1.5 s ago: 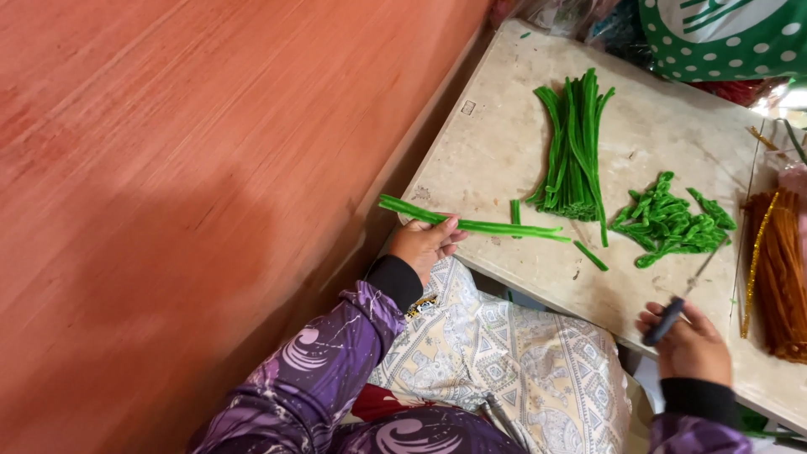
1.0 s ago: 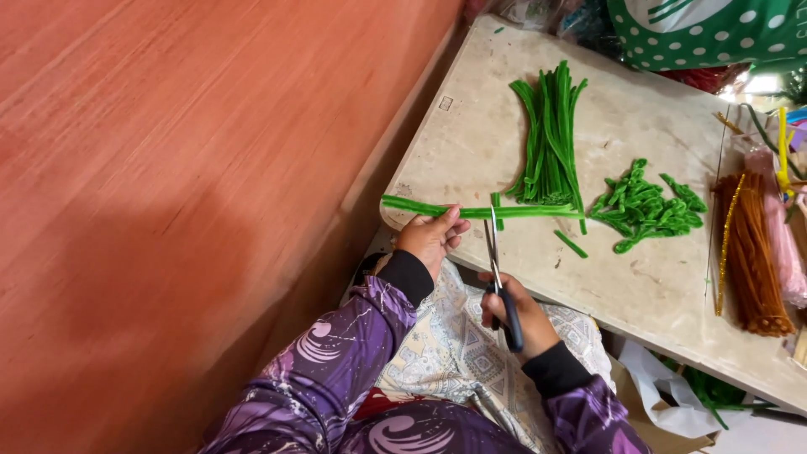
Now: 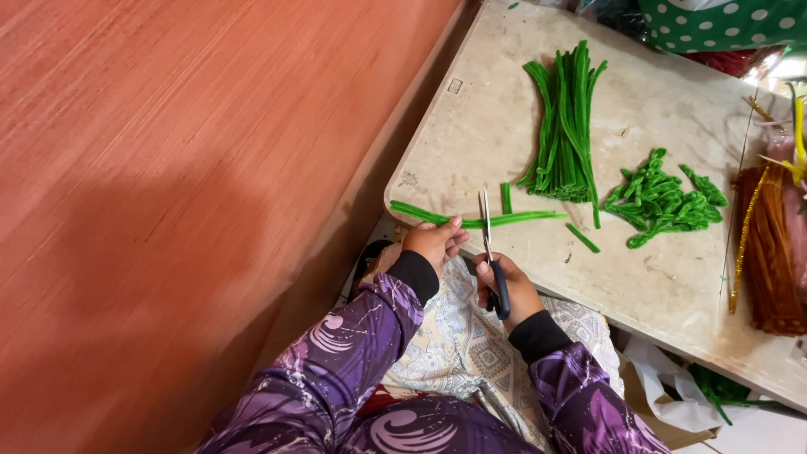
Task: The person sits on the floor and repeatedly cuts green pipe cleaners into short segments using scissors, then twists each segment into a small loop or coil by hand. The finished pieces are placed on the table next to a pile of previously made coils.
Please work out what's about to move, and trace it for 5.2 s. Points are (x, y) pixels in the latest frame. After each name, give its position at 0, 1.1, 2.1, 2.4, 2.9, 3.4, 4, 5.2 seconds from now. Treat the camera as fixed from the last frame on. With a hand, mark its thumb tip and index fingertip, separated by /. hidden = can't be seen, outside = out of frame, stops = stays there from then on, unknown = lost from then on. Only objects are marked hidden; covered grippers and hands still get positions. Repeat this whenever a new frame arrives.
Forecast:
black-handled scissors: (492, 261) (555, 263) (679, 281) stops
green pipe cleaner: (470, 223) (429, 220) (471, 167) (489, 218) (513, 262) (539, 310) (539, 329) (538, 337)
short green pipe cleaner piece: (583, 238) (583, 238) (583, 238) (576, 249) (540, 269) (518, 305) (518, 339) (531, 351)
left hand: (463, 218)/(458, 225) (453, 221)/(448, 231) (470, 177)/(468, 187) (479, 225)/(488, 228) (499, 275)/(504, 270) (519, 318)/(529, 309) (530, 351)/(529, 335) (530, 352)/(521, 344)
right hand: (478, 263)/(476, 261) (531, 262)/(536, 254) (607, 258)/(609, 231) (589, 263)/(595, 261) (547, 292)/(539, 288) (544, 329)/(541, 332) (539, 344)/(541, 353) (576, 343)/(550, 354)

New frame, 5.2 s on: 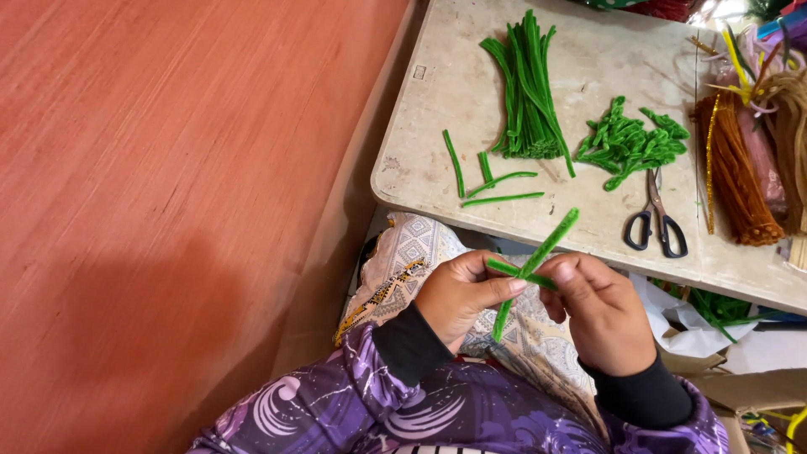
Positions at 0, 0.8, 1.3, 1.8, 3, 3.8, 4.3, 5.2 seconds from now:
left hand: (522, 286)/(512, 280) (514, 282)/(498, 292) (516, 289)/(508, 291) (500, 279)/(499, 279) (522, 286)/(519, 281) (514, 274)/(512, 271) (519, 273)/(513, 274) (515, 285)/(524, 269)
right hand: (560, 267)/(541, 283) (538, 281)/(533, 255) (509, 302)/(511, 296) (530, 291)/(526, 284) (529, 300)/(526, 306) (530, 295)/(535, 266) (537, 292)/(539, 291) (533, 295)/(529, 294)

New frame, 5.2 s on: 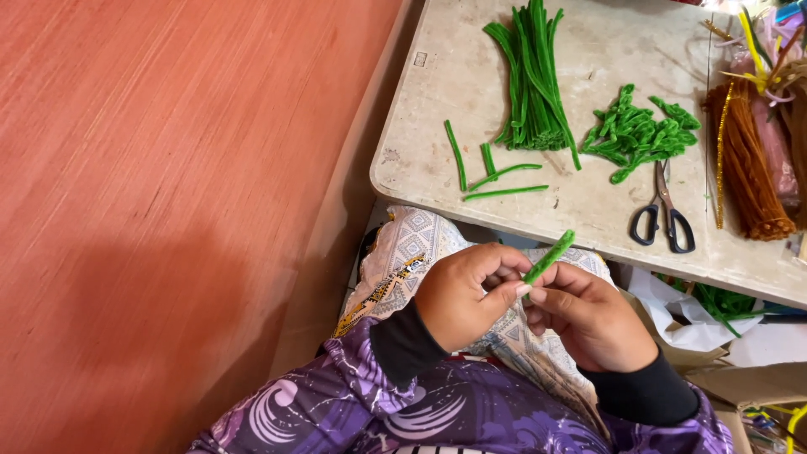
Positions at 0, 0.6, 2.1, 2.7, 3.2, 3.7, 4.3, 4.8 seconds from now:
black-handled scissors: (661, 204) (661, 204) (661, 204) (661, 204) (661, 204) (665, 201) (669, 234) (756, 283)
green pipe cleaner: (535, 272) (528, 288) (530, 287) (525, 286) (516, 288) (513, 296) (507, 293) (486, 282)
short green pipe cleaner piece: hidden hidden hidden hidden (550, 299) (536, 303) (530, 299) (507, 288)
left hand: (518, 285)/(528, 269) (522, 287)/(523, 286) (526, 305)/(518, 310) (502, 281)/(498, 272) (527, 282)/(497, 302) (519, 290)/(500, 310) (514, 285)/(510, 303) (490, 278)/(486, 293)
right hand: (536, 294)/(533, 293) (533, 298)/(531, 294) (528, 310)/(531, 312) (537, 293)/(539, 299) (538, 297)/(542, 298) (619, 241)/(640, 204) (635, 273)/(633, 250) (734, 306)/(753, 286)

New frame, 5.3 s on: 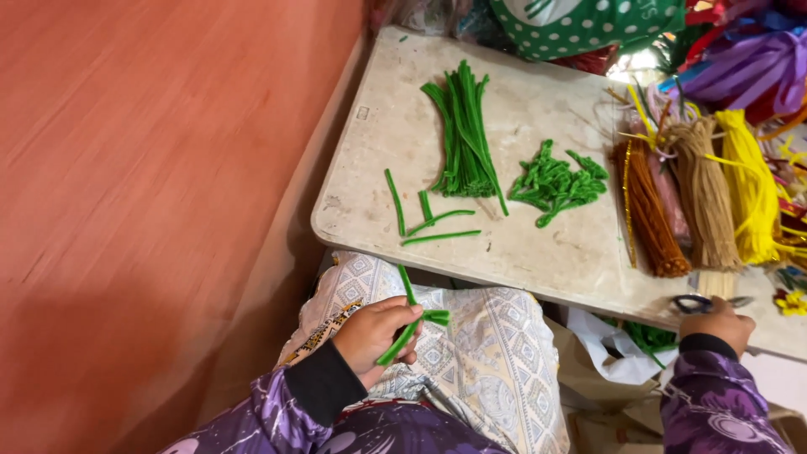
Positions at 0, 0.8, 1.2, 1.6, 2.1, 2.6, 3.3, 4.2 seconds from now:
black-handled scissors: (706, 304) (570, 223) stops
green pipe cleaner: (415, 317) (465, 316) (478, 353) (460, 355) (453, 341) (451, 335) (453, 330) (457, 321)
left hand: (419, 310)/(417, 325) (458, 327)/(449, 332) (450, 349)/(467, 334) (466, 356)/(442, 366) (459, 334)/(453, 356) (459, 340)/(450, 350) (464, 339)/(454, 347) (459, 333)/(454, 334)
right hand: (703, 321)/(713, 299) (494, 308)/(461, 308) (483, 340)/(463, 346) (469, 361)/(472, 375) (479, 351)/(470, 337) (472, 347)/(469, 356) (471, 351)/(473, 350) (478, 347)/(472, 339)

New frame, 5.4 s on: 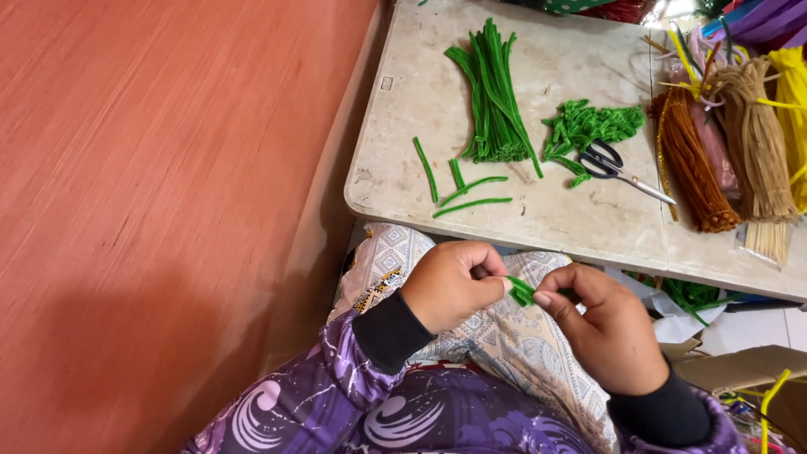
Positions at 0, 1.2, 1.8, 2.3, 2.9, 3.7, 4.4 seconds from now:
green pipe cleaner: (520, 290) (538, 283) (542, 278) (532, 281) (520, 286) (514, 279) (509, 274)
left hand: (504, 284)/(500, 288) (510, 273)/(521, 266) (527, 284)/(541, 270) (516, 288)/(498, 270) (511, 280)/(508, 276) (504, 261)/(505, 265) (518, 278)/(514, 288)
right hand: (542, 297)/(545, 299) (539, 289)/(540, 290) (548, 283)/(551, 278) (534, 286)/(530, 284) (521, 297)/(525, 274) (534, 291)/(536, 280) (531, 286)/(532, 274)

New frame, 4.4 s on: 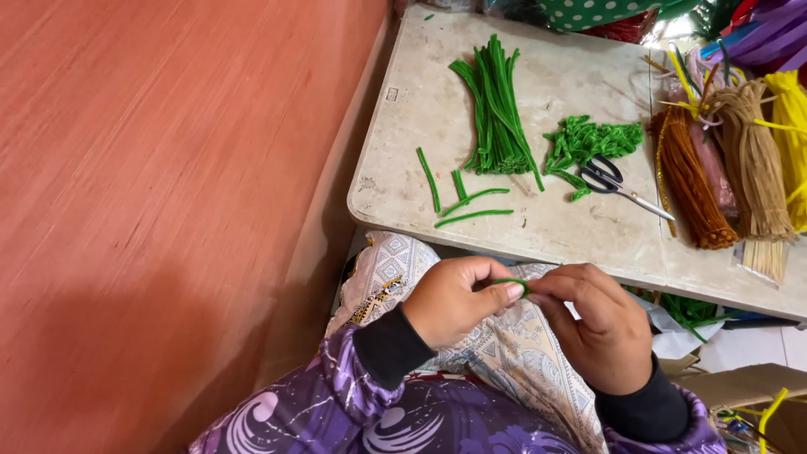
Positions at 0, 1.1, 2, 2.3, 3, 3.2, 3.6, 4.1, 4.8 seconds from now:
green pipe cleaner: (511, 284) (538, 292) (536, 278) (529, 282) (519, 290) (519, 288) (523, 279) (518, 279) (532, 286)
left hand: (520, 288)/(516, 298) (521, 304)/(500, 313) (516, 289)/(512, 293) (503, 270)/(509, 274) (512, 308)/(496, 314) (513, 307)/(499, 312) (510, 300)/(504, 301) (508, 291)/(489, 302) (525, 303)/(504, 311)
right hand: (532, 296)/(534, 285) (530, 302)/(529, 301) (532, 282)/(529, 281) (535, 281)/(533, 279) (514, 294)/(515, 300) (515, 292)/(513, 293) (509, 285)/(511, 285) (516, 286)/(513, 276) (542, 297)/(539, 292)

